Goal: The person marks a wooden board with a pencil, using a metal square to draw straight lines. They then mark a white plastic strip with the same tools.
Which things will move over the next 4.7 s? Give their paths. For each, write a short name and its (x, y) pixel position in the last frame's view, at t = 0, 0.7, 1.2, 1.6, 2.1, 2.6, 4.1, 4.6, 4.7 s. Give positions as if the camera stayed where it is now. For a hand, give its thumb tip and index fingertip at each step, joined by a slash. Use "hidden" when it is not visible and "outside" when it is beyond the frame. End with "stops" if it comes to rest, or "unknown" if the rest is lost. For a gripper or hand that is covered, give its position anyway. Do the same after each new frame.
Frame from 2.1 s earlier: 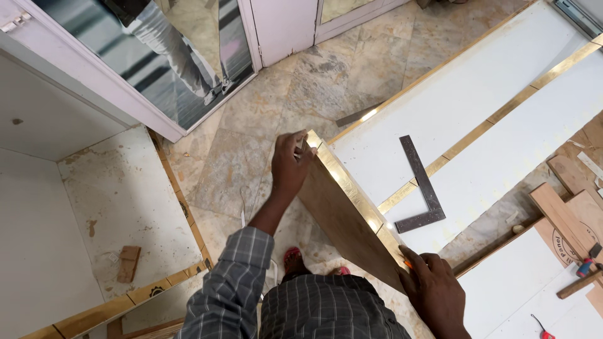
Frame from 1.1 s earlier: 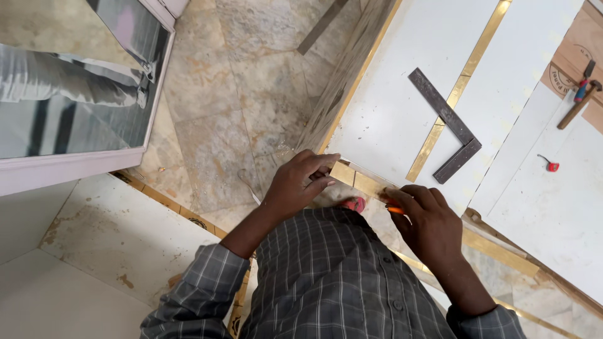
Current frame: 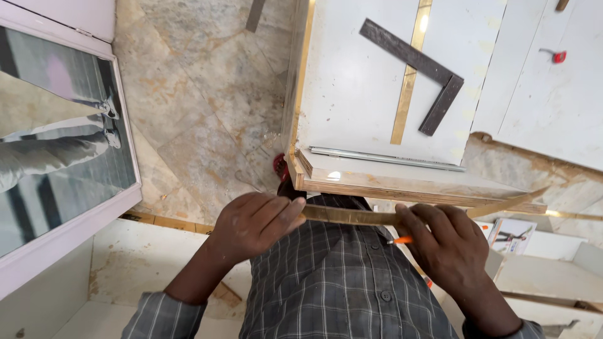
gold edge banding strip: (394, 218) (387, 203) (402, 214) (395, 200) (391, 198) (392, 199) (434, 224) stops
orange pencil: (407, 240) (399, 219) (418, 236) (407, 205) (409, 202) (406, 204) (365, 208) (365, 204) (364, 203)
left hand: (300, 221)/(299, 200) (299, 211)/(296, 187) (306, 204)/(301, 181) (309, 203)/(309, 181) (308, 201)/(308, 179) (308, 198)/(309, 175) (311, 201)/(315, 178) stops
right hand: (400, 225)/(402, 203) (390, 215)/(390, 193) (402, 230)/(404, 203) (395, 213)/(398, 192) (391, 211)/(399, 190) (386, 215)/(393, 183) (354, 208)/(346, 193) (352, 209)/(352, 194) (352, 209)/(352, 195)

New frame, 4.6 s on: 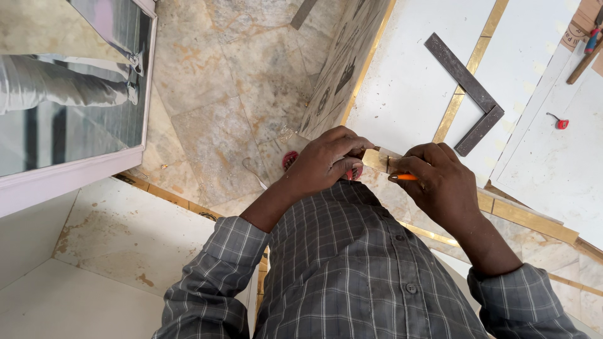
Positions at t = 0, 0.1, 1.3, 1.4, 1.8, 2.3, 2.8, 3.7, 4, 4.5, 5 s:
gold edge banding strip: (481, 201) (480, 201) (479, 195) (480, 196) (472, 195) (397, 159) (389, 153) (378, 151) (377, 152) (376, 149) (372, 145)
orange pencil: (410, 177) (409, 176) (405, 174) (405, 174) (395, 172) (412, 167) (412, 158) (403, 167) (406, 168) (405, 164) (398, 157)
left hand: (361, 165)/(370, 144) (360, 164)/(370, 144) (374, 162)/(358, 142) (374, 162)/(359, 146) (361, 160)/(344, 148) (365, 158)/(348, 155) (359, 150)/(343, 145) (361, 150)/(347, 136) (363, 151)/(351, 139) (365, 150)/(342, 144) (360, 144)/(344, 142)
right hand: (395, 181)/(400, 166) (394, 181)/(400, 167) (393, 179)/(398, 164) (392, 179)/(396, 164) (384, 179)/(387, 162) (385, 175)/(390, 146) (387, 171)/(385, 140) (396, 173)/(376, 137) (405, 173)/(379, 142) (409, 167)/(377, 138) (397, 165)/(370, 131)

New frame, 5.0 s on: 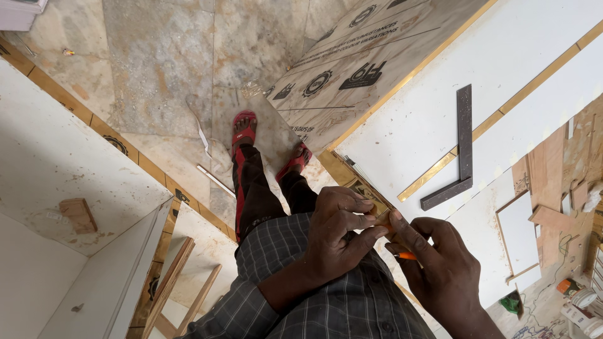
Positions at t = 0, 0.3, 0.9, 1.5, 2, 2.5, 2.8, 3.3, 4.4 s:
gold edge banding strip: (392, 233) (391, 232) (390, 230) (391, 221) (389, 219) (387, 226) (400, 238) (417, 271) (420, 270)
orange pencil: (409, 255) (407, 254) (406, 255) (408, 247) (406, 239) (406, 237) (419, 249) (456, 290) (435, 292)
left hand: (386, 232)/(371, 223) (384, 228)/(373, 213) (383, 230)/(374, 217) (386, 225)/(372, 214) (384, 218)/(380, 215) (396, 241)/(383, 226) (388, 231)/(379, 223) (378, 234)/(370, 231) (381, 230)/(372, 225)
right hand: (396, 251)/(395, 213) (397, 250)/(392, 211) (392, 249)/(391, 212) (400, 242)/(394, 205) (393, 236)/(394, 202) (389, 239)/(394, 211) (394, 257)/(413, 227) (435, 292)/(446, 276) (427, 289)/(438, 279)

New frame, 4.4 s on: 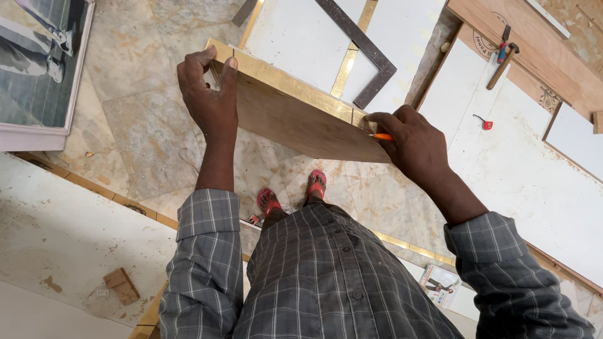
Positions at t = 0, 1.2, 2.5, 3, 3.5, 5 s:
gold edge banding strip: (325, 103) (324, 99) (302, 86) (304, 84) (304, 85) (320, 92)
orange pencil: (386, 137) (369, 139) (324, 105) (325, 105) (323, 108) (357, 108)
left hand: (235, 61)/(215, 54) (234, 60)/(216, 52) (234, 57)/(213, 46) (239, 54)/(218, 44) (239, 56)/(218, 46) (284, 78)/(231, 54)
right hand: (377, 139)/(373, 118) (371, 133)/(342, 113) (319, 110)/(309, 96) (319, 107)/(313, 96) (323, 110)/(316, 99) (352, 114)/(335, 104)

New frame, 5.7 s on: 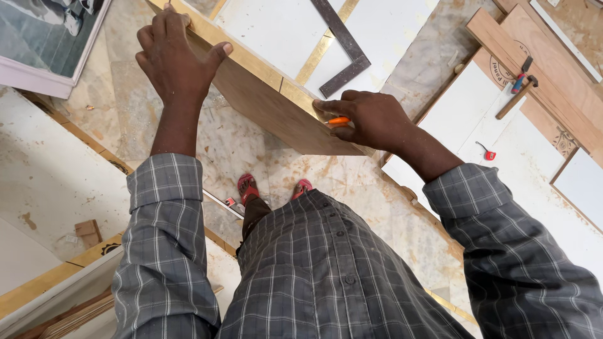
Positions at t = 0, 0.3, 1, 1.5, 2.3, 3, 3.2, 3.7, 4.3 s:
orange pencil: (340, 121) (338, 122) (344, 115) (345, 112) (349, 116) (361, 121) (357, 121) (341, 133) (304, 112)
left hand: (231, 52)/(182, 20) (229, 52)/(176, 16) (232, 47)/(187, 19) (235, 46)/(188, 19) (236, 49)/(201, 26) (229, 47)/(196, 23) stops
right hand: (336, 138)/(320, 105) (337, 136)/(317, 105) (338, 129)/(319, 99) (339, 126)/(319, 96) (340, 128)/(323, 97) (353, 139)/(332, 108) (353, 137)/(332, 109) (355, 128)/(326, 111) (314, 105)/(298, 94)

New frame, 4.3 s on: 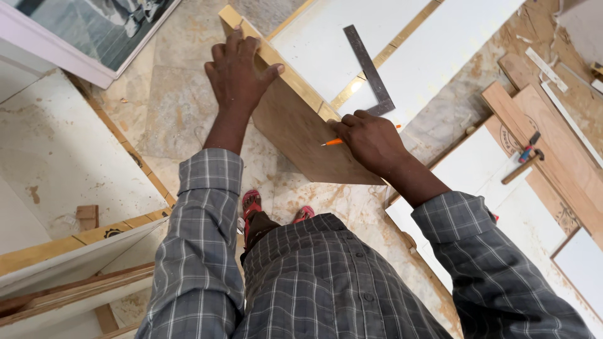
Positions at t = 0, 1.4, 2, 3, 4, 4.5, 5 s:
gold edge banding strip: (318, 105) (311, 78) (321, 103) (307, 81) (300, 76) (310, 88) (308, 83)
orange pencil: (337, 141) (349, 128) (365, 175) (341, 141) (308, 84) (338, 119) (334, 116)
left hand: (281, 71)/(257, 45) (275, 46)/(261, 45) (272, 54)/(254, 41) (255, 34)/(249, 24) (287, 63)/(257, 32) (283, 60)/(266, 47) (311, 90)/(274, 56)
right hand: (348, 137)/(335, 125) (351, 128)/(333, 106) (370, 164)/(358, 154) (347, 137)/(332, 118) (311, 93)/(299, 77) (340, 122)/(327, 110) (334, 119)/(323, 107)

